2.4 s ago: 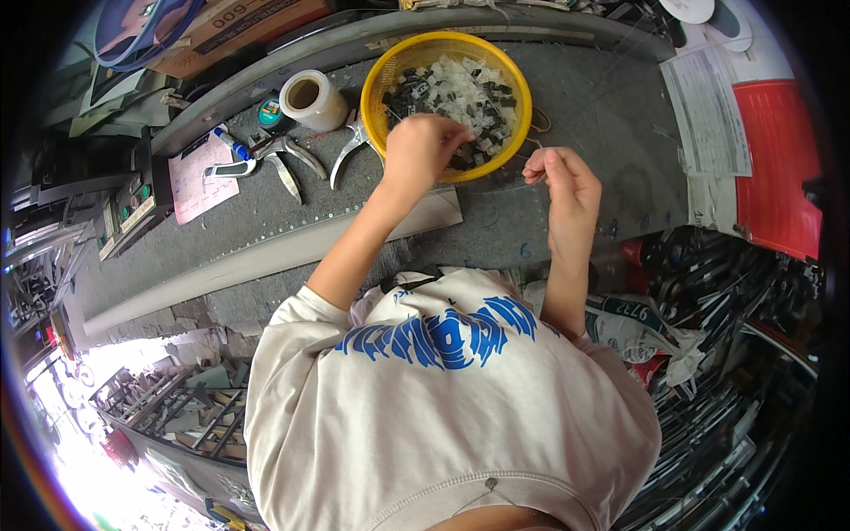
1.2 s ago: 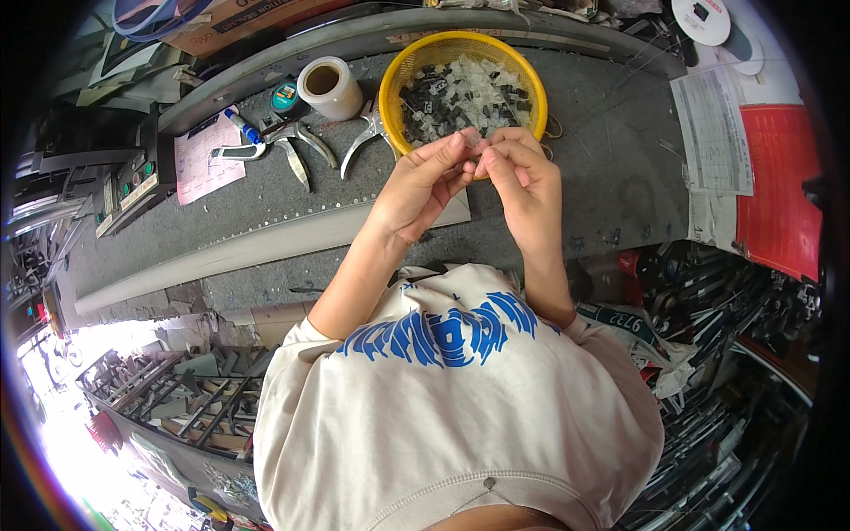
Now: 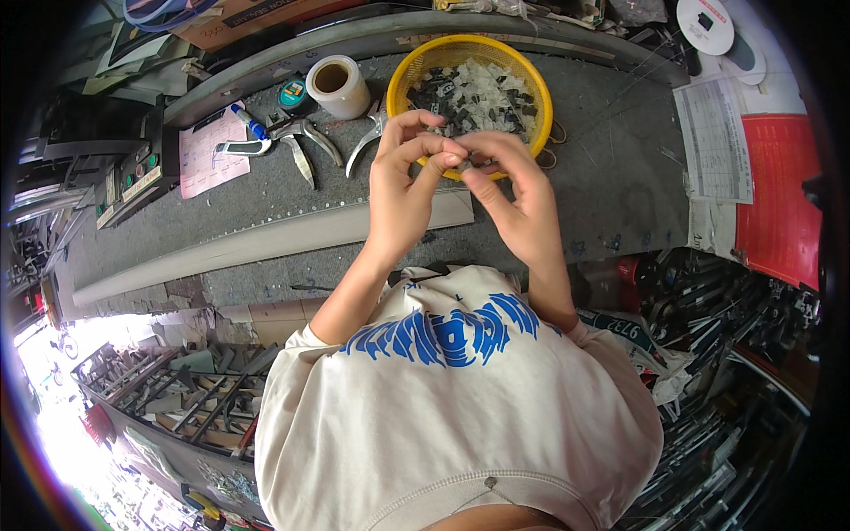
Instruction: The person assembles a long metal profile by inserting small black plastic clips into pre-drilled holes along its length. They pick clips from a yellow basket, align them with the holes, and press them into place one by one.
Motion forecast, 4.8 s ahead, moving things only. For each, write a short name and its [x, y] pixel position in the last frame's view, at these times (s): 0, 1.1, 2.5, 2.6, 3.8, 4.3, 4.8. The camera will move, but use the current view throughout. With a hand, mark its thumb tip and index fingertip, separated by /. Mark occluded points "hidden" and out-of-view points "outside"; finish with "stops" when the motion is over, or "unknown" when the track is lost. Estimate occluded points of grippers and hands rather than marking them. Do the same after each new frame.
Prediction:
small plastic clip: [461, 162] [448, 186] [442, 189] [439, 182] [449, 196] [449, 192] [442, 187]
left hand: [452, 153]/[455, 145] [427, 210]/[448, 195] [434, 190]/[444, 186] [426, 186]/[431, 178] [433, 205]/[442, 201] [445, 196]/[449, 188] [432, 177]/[440, 179]
right hand: [471, 163]/[465, 160] [464, 181]/[446, 185] [460, 192]/[456, 179] [459, 190]/[458, 178] [457, 188]/[455, 195] [451, 195]/[449, 199] [451, 196]/[446, 191]

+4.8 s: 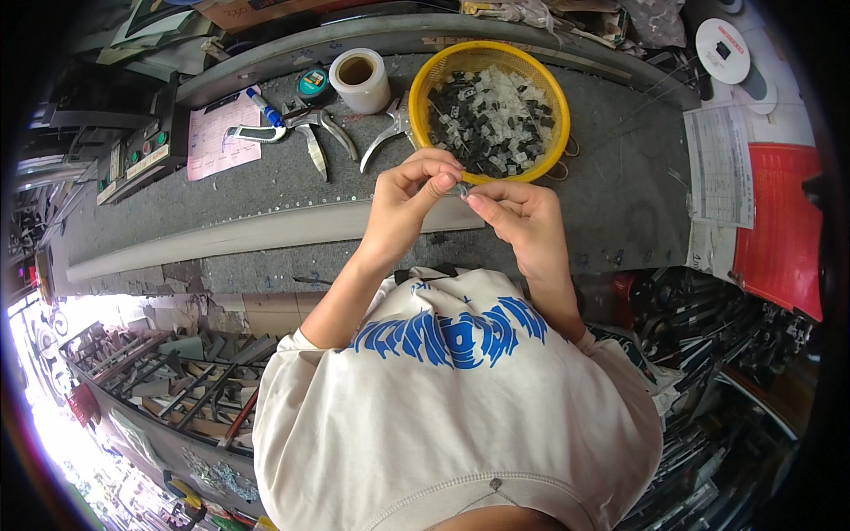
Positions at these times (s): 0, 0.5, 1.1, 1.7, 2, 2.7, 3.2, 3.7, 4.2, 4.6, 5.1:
small plastic clip: [462, 190] [458, 188] [464, 188] [470, 188] [469, 189] [468, 186] [434, 198] [421, 253] [409, 274] [400, 285] [398, 287]
thin grey cord: hidden [466, 200] [467, 203] [468, 207] [468, 200] [461, 208] [456, 214] hidden hidden hidden hidden
left hand: [453, 179]/[460, 182] [453, 174]/[453, 180] [473, 202]/[473, 185] [451, 190]/[468, 182] [462, 196]/[469, 173] [450, 185]/[464, 182] [419, 190]/[433, 191] [408, 241]/[415, 238] [393, 283]/[392, 276] [387, 290]/[387, 286] [389, 289]/[385, 285]
right hand: [471, 200]/[466, 195] [475, 212]/[472, 202] [478, 188]/[467, 184] [471, 200]/[468, 210] [475, 197]/[479, 207] [481, 199]/[471, 187] [477, 231]/[465, 225] [431, 273]/[430, 260] [412, 293]/[417, 282] [408, 296]/[411, 290] [404, 300]/[411, 296]

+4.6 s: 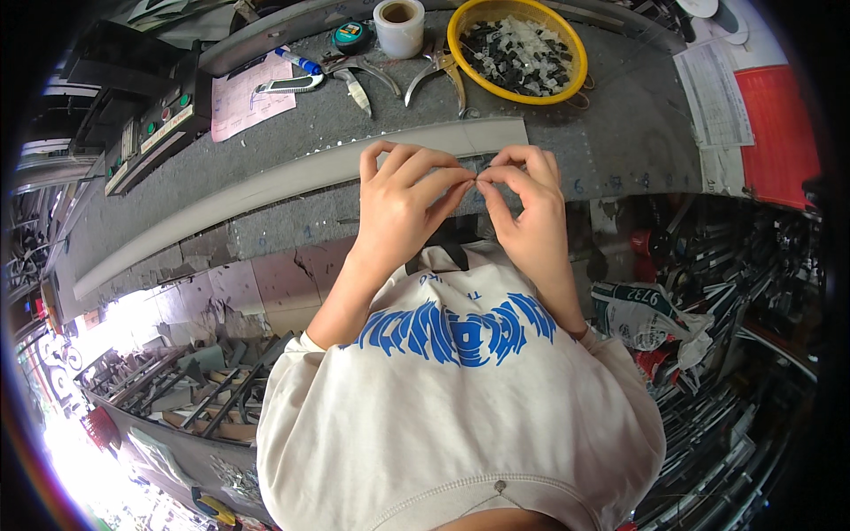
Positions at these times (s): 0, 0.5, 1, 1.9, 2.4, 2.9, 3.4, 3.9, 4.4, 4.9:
small plastic clip: [475, 177] [475, 177] [481, 176] [493, 168] [501, 170] [498, 170] [491, 160] stops
left hand: [462, 186]/[464, 177] [463, 187]/[460, 179] [471, 185]/[467, 179] [479, 172]/[488, 170] [489, 179]/[493, 170] [490, 175]/[487, 167] [478, 175]/[482, 166] [479, 170]/[477, 160] [480, 164]/[486, 157] [484, 167]/[483, 163]
right hand: [484, 189]/[487, 181] [483, 190]/[493, 179] [484, 187]/[496, 175] [496, 175]/[501, 165] [504, 174]/[510, 165] [501, 177]/[510, 165] [498, 173]/[502, 163] [494, 171]/[501, 160] [498, 166]/[497, 158] [498, 160]/[495, 151]

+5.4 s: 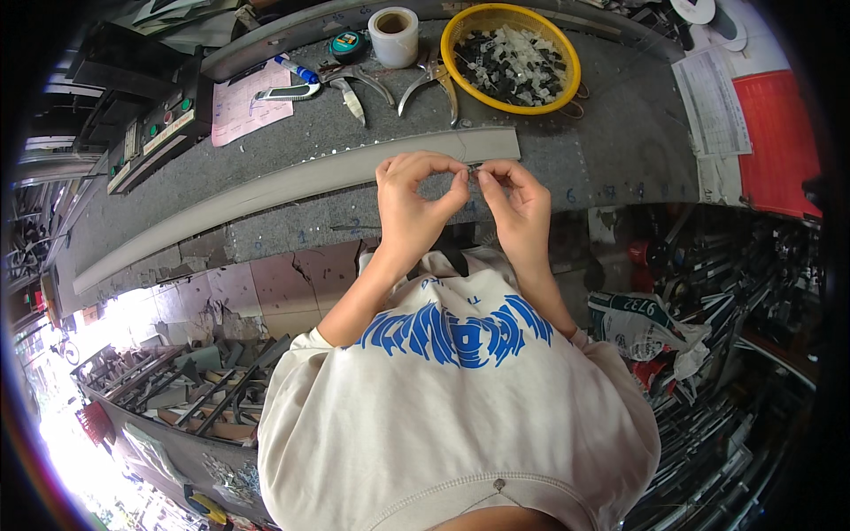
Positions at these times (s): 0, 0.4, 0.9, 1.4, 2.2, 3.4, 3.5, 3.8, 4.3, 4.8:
thin grey cord: hidden hidden [473, 189] [481, 211] [491, 239] hidden hidden hidden hidden [485, 160]
left hand: [460, 179]/[455, 172] [466, 173]/[458, 154] [462, 181]/[461, 175] [453, 186]/[460, 182] [449, 182]/[468, 160] [459, 144]/[450, 140] [465, 142]/[456, 140] [440, 108]/[448, 113] [466, 122]/[475, 128] [479, 145]/[487, 146]
right hand: [481, 177]/[477, 170] [488, 176]/[480, 172] [481, 196]/[481, 195] [464, 200]/[465, 199] [509, 229]/[503, 237] [500, 254]/[495, 261] [496, 256]/[492, 262] [490, 251]/[485, 256] [509, 189]/[512, 187] [492, 164]/[484, 163]

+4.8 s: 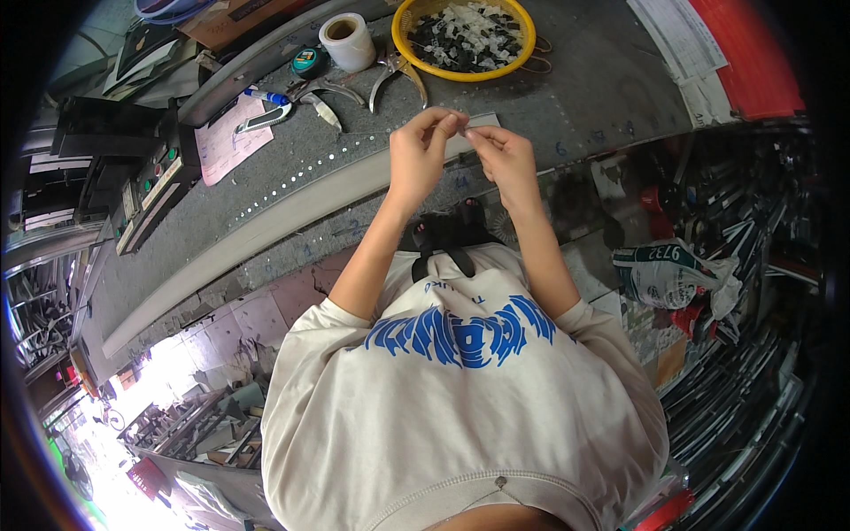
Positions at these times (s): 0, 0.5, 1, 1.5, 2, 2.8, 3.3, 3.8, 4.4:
thin grey cord: [462, 131] [462, 149] [580, 243] [554, 254] hidden hidden hidden hidden hidden
left hand: [451, 118]/[460, 118] [425, 117]/[439, 117] [418, 123]/[395, 96] [495, 216]/[502, 207] [438, 185]/[453, 151] [444, 166]/[440, 161] [457, 173]/[456, 162] [456, 179]/[461, 173] [427, 130]/[419, 128]
right hand: [469, 134]/[463, 136] [484, 158]/[478, 151] [704, 300]/[700, 291] [740, 393]/[750, 379] [456, 174]/[468, 163] [461, 165]/[465, 165] [469, 174]/[469, 172] [469, 166]/[472, 172] [504, 202]/[501, 204]

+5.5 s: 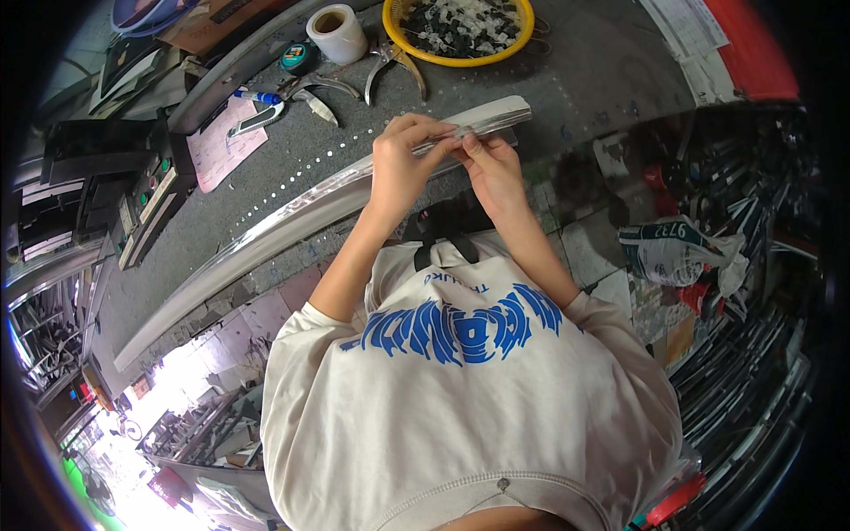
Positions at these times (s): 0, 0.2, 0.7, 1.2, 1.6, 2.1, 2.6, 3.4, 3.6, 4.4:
long grey metal profile: [287, 226] [288, 226] [287, 225] [286, 227] [288, 223] [234, 257] stops
left hand: [453, 142]/[449, 124] [453, 152]/[453, 137] [452, 151]/[454, 135] [458, 153]/[461, 136] [448, 180]/[427, 125] [444, 149]/[427, 115] [444, 148]/[422, 117] [371, 203]/[354, 169] [293, 240]/[268, 209] [270, 250]/[247, 237]
right hand: [470, 139]/[465, 132] [471, 142]/[469, 134] [467, 144]/[466, 136] [471, 131]/[470, 130] [510, 122]/[506, 125] [455, 59]/[449, 60] [479, 177]/[488, 187] [513, 181]/[516, 170] [534, 172]/[543, 168] [495, 21]/[504, 22]

